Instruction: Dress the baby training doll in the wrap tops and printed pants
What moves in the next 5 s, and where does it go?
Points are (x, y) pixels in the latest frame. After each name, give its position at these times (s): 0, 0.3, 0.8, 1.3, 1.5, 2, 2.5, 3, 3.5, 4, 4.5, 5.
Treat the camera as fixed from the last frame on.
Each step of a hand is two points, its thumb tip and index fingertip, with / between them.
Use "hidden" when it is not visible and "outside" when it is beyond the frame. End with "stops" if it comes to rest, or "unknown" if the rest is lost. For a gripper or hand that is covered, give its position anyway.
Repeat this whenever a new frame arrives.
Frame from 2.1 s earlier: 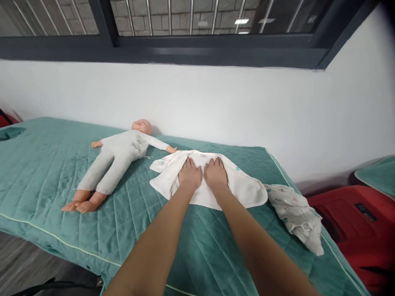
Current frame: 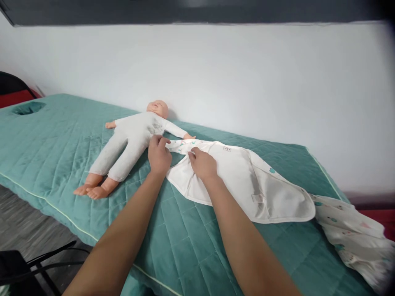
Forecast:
white printed wrap top: (221, 178) (224, 179) (228, 180) (231, 181) (229, 181) (228, 180) (235, 186) (234, 182) (226, 180) (222, 179) (222, 179) (228, 181)
left hand: (163, 149)/(170, 143) (181, 151)/(183, 151) (193, 175)/(188, 174) (207, 198)/(214, 197) (214, 194)/(216, 194) (177, 185)/(168, 176) (196, 194)/(205, 189) (238, 183)/(237, 182) (248, 181)/(245, 174) (251, 184)/(249, 177) (251, 184)/(250, 177) (268, 196)/(270, 181)
right hand: (191, 152)/(192, 152) (198, 151)/(200, 154) (217, 157)/(218, 149) (225, 153)/(225, 150) (219, 158)/(223, 152) (205, 151)/(203, 148) (276, 161)/(274, 162) (259, 180)/(257, 188) (270, 183)/(279, 192) (298, 173)/(306, 176) (314, 181)/(315, 179) (278, 168)/(274, 162)

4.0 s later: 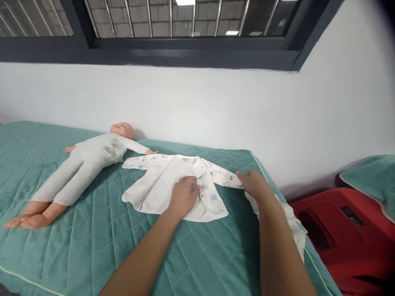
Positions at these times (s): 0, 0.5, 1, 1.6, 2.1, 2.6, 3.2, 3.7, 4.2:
left hand: (199, 186)/(199, 180) (198, 186)/(199, 180) (208, 193)/(211, 180) (199, 188)/(203, 187) (211, 201)/(215, 203) (186, 181)/(184, 174) (173, 168)/(173, 159) (181, 166)/(178, 159) (175, 163)/(173, 155)
right hand: (237, 171)/(246, 173) (249, 176)/(251, 174) (217, 168)/(216, 165) (209, 170)/(207, 170) (218, 169)/(215, 165) (212, 177)/(205, 166) (218, 178)/(209, 167) (184, 172)/(188, 166) (189, 166)/(198, 157)

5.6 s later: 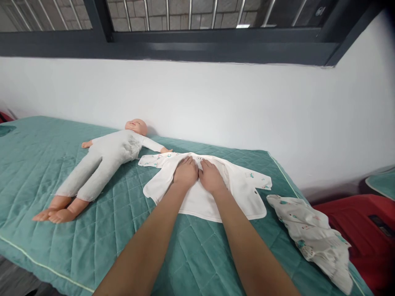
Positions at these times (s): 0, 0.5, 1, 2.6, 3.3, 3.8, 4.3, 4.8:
baby training doll: (114, 149) (114, 149) (114, 149) (115, 145) (206, 164) (209, 171) (206, 176) (210, 176)
left hand: (196, 165)/(195, 162) (196, 168)/(191, 159) (195, 183)/(189, 172) (91, 138)/(106, 148) (191, 170)/(193, 164) (159, 158)/(160, 155) (149, 157)/(148, 157) (142, 156)/(141, 152)
right hand: (201, 168)/(200, 161) (199, 169)/(206, 161) (198, 184)/(207, 174) (127, 121)/(150, 119) (212, 135)/(227, 130) (217, 145)/(224, 138) (174, 161)/(172, 149) (174, 153)/(177, 149)

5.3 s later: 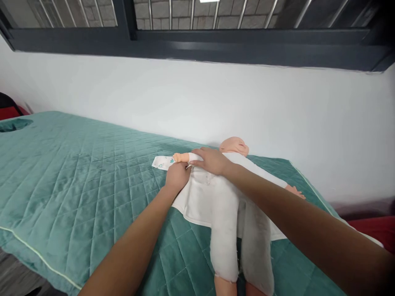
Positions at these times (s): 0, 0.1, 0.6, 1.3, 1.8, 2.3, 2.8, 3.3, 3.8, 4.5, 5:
baby training doll: (236, 186) (238, 186) (240, 186) (238, 187) (237, 185) (236, 184) (226, 181) (217, 184) (217, 184) (218, 185) (212, 184)
left hand: (191, 166)/(190, 171) (185, 164)/(186, 168) (177, 162)/(179, 164) (192, 164)/(193, 168) (193, 169)/(189, 164) (198, 167)/(194, 166) (214, 152)/(211, 162) (237, 167)/(231, 167) (206, 212)/(202, 195) (234, 181)/(233, 184) (282, 196)/(282, 192)
right hand: (192, 160)/(191, 153) (192, 160)/(192, 155) (196, 165)/(199, 163) (197, 164)/(198, 158) (267, 179)/(268, 180) (263, 174)/(264, 170) (255, 174)/(256, 165) (240, 178)/(241, 165) stops

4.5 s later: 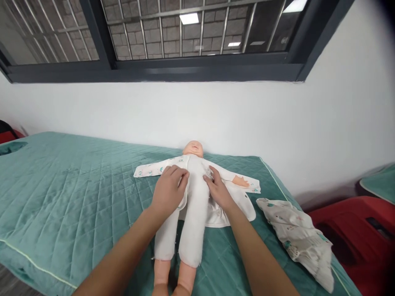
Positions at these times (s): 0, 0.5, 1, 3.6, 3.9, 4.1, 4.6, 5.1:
white printed wrap top: (197, 192) (193, 191) (194, 192) (192, 183) (188, 182) (184, 185) (187, 189) (188, 184)
left hand: (187, 175)/(190, 178) (241, 186)/(242, 183) (232, 174)/(237, 174) unknown

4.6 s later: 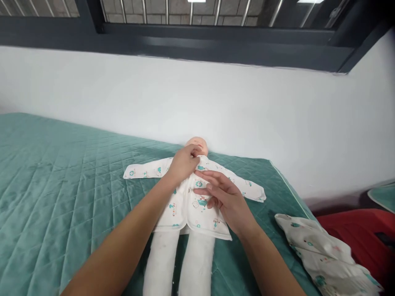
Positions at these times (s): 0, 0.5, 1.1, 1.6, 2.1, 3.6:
baby training doll: (189, 196) (189, 196) (189, 196) (189, 196) (189, 196) (197, 183)
white printed wrap top: (189, 196) (189, 192) (188, 192) (189, 190) (190, 191) (197, 183)
left hand: (197, 158)/(202, 151) (172, 163)/(176, 161) (153, 222)/(159, 214) (156, 228)/(161, 221) (145, 231)/(149, 232) (174, 165)/(176, 169)
right hand: (207, 182)/(204, 172) (214, 183)/(216, 174) (219, 240)/(224, 215) (218, 230)/(219, 220) (230, 242)/(229, 225) (222, 176)/(220, 178)

